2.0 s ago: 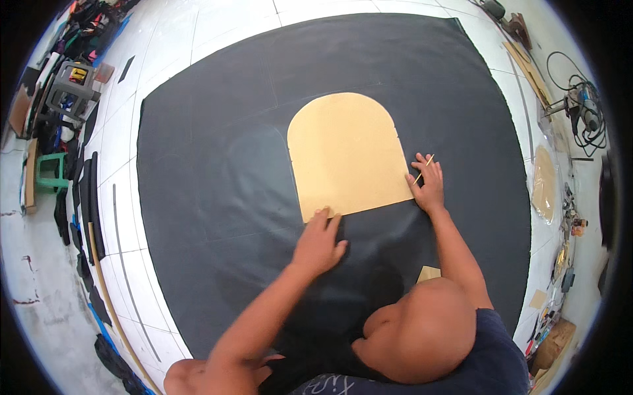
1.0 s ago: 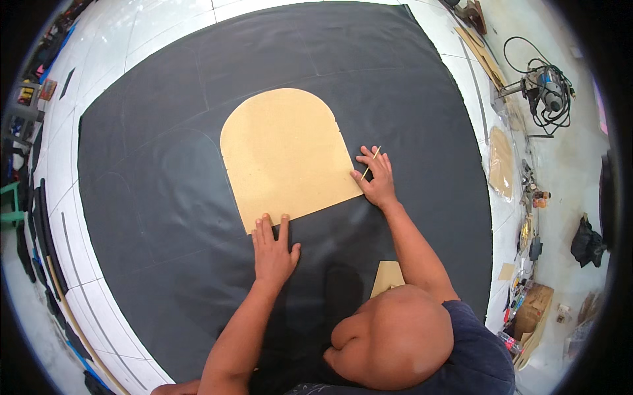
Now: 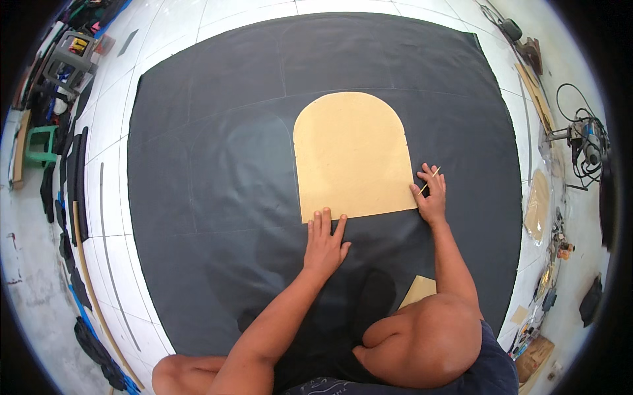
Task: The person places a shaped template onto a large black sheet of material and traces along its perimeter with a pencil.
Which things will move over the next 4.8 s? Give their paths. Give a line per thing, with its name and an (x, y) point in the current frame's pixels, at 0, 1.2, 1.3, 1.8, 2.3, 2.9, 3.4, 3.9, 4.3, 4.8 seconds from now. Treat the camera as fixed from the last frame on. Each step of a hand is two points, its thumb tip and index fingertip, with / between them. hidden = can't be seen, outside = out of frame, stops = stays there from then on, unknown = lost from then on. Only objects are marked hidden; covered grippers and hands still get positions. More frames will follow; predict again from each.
thin yellow pencil: (429, 181) (313, 202) (306, 207) (313, 213) (308, 183) (304, 141) (307, 118) (331, 99) (345, 95) (378, 95)
left hand: (348, 244)/(342, 215) (351, 245)/(341, 212) (354, 246)/(343, 214) (356, 247)/(343, 215) (356, 242)/(344, 209) (339, 215)/(343, 192) (343, 211)/(343, 191) (343, 215)/(345, 178) (338, 209)/(344, 178) (336, 208)/(342, 178)
right hand: (412, 186)/(419, 175) (305, 204)/(300, 203) (302, 212)/(298, 211) (308, 217)/(307, 214) (303, 188)/(305, 185) (299, 146)/(301, 142) (300, 120)/(303, 118) (325, 98)/(327, 96) (339, 93)/(341, 93) (372, 95)/(372, 94)

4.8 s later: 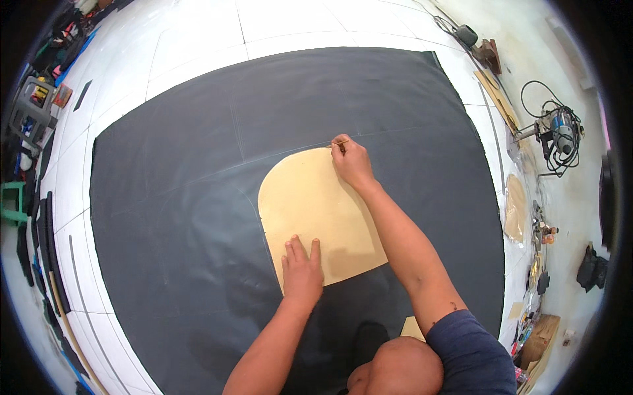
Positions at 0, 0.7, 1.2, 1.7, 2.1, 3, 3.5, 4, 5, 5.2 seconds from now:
thin yellow pencil: (340, 144) (348, 150) (357, 156) (375, 187) (381, 212) (395, 230) (397, 254) (400, 264) (296, 298) (293, 299)
left hand: (313, 271)/(314, 240) (310, 264)/(318, 233) (316, 256)/(336, 230) (313, 259)/(339, 230) (310, 258)/(337, 231) (340, 276)/(361, 240) (344, 271)/(361, 238) (341, 271)/(361, 237) (313, 264)/(344, 238) (315, 264)/(344, 238)
right hand: (334, 145)/(334, 143) (346, 151)/(344, 150) (353, 156)/(352, 155) (373, 188)/(374, 185) (378, 214)/(379, 210) (392, 230)/(390, 226) (394, 253)/(394, 248) (397, 263)/(398, 260) (291, 299)/(289, 295) (288, 300)/(286, 296)

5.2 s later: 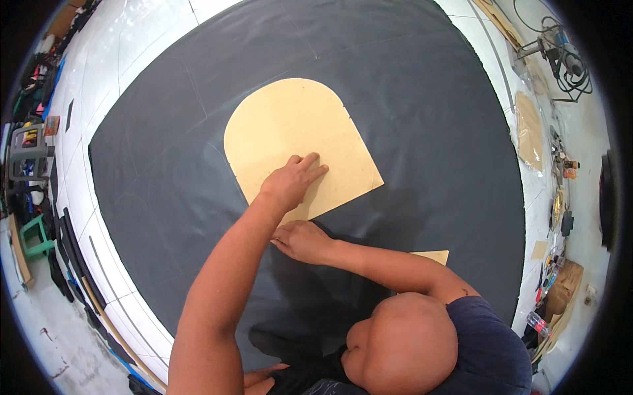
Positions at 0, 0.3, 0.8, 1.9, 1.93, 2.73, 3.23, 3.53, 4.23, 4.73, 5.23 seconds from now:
arch-shaped tan cardboard template: (297, 149) (297, 149) (297, 149) (297, 149) (297, 149) (297, 149) (297, 149) (298, 142) (404, 105) (397, 106) (396, 106)
thin yellow pencil: (280, 240) (277, 243) (363, 196) (395, 181) (394, 181) (301, 225) (285, 238) (298, 198) (418, 153) (420, 159) (420, 167)
left hand: (298, 200)/(325, 168) (297, 196)/(325, 168) (299, 193)/(324, 168) (344, 191)/(326, 165) (345, 191)/(326, 165) (306, 182)/(325, 167) (298, 175)/(310, 162) (235, 191)/(238, 183) (328, 184)/(322, 164) (375, 174)/(361, 138) unknown
right hand: (273, 242)/(273, 238) (274, 242)/(276, 238) (357, 203)/(357, 197) (392, 183)/(393, 179) (392, 182)/(393, 179) (304, 227)/(304, 221) (285, 243)/(282, 236) (302, 207)/(296, 192) (410, 160)/(412, 145) (407, 168)/(411, 153) (405, 175)/(413, 161)

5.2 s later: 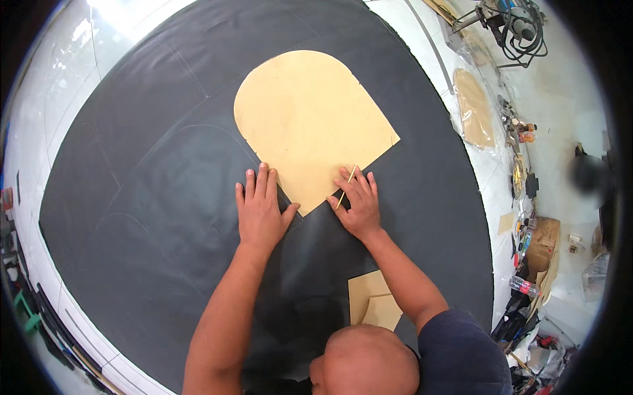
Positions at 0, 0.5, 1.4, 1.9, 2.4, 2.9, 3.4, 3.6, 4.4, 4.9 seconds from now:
thin yellow pencil: (346, 187) (346, 189) (347, 189) (348, 186) (348, 187) (346, 188) (348, 187) (349, 187) (317, 213) (315, 213)
right hand: (330, 199)/(337, 181) (330, 201)/(339, 184) (330, 203)/(339, 184) (331, 201)/(339, 180) (331, 201)/(339, 182) (329, 202)/(337, 183) (335, 195)/(338, 180) (337, 196)/(339, 181) (313, 215)/(303, 209) (311, 218)/(308, 214)

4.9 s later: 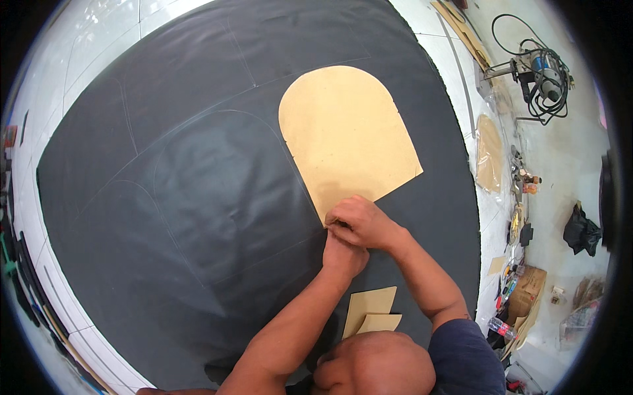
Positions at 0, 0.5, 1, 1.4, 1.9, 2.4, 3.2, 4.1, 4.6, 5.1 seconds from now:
thin yellow pencil: (337, 224) (318, 183) (306, 160) (298, 147) (289, 113) (311, 72) (350, 64) (396, 88) (402, 107) (407, 129)
left hand: (361, 241)/(361, 214) (364, 249)/(356, 211) (356, 225)/(355, 203) (342, 204)/(344, 193) (341, 195)/(343, 174) (341, 198)/(344, 181) (341, 197)/(341, 185) (336, 198)/(340, 181) (336, 195)/(339, 180) (331, 197)/(346, 171)
right hand: (332, 228)/(331, 224) (313, 191)/(314, 184) (302, 166)/(303, 159) (292, 148)/(294, 140) (283, 116)/(286, 109) (303, 76)/(307, 73) (346, 63)/(348, 64) (391, 88)/(393, 87) (399, 104)/(401, 105) (405, 127)/(406, 127)

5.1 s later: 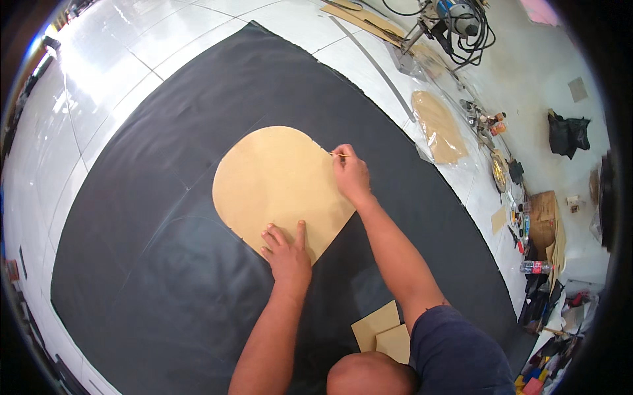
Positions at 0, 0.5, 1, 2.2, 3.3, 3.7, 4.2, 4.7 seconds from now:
thin yellow pencil: (340, 155) (359, 175) (369, 189) (306, 282) (376, 189) (378, 186) (368, 199) (339, 238)
left hand: (296, 251)/(300, 222) (296, 246)/(297, 218) (295, 246)/(315, 214) (301, 256)/(319, 214) stops
right hand: (337, 155)/(339, 154) (353, 175)/(354, 173) (366, 188)/(367, 187) (304, 287)/(304, 281) (373, 192)/(374, 189) (376, 186)/(376, 184) (365, 202)/(366, 198) (340, 237)/(340, 233)

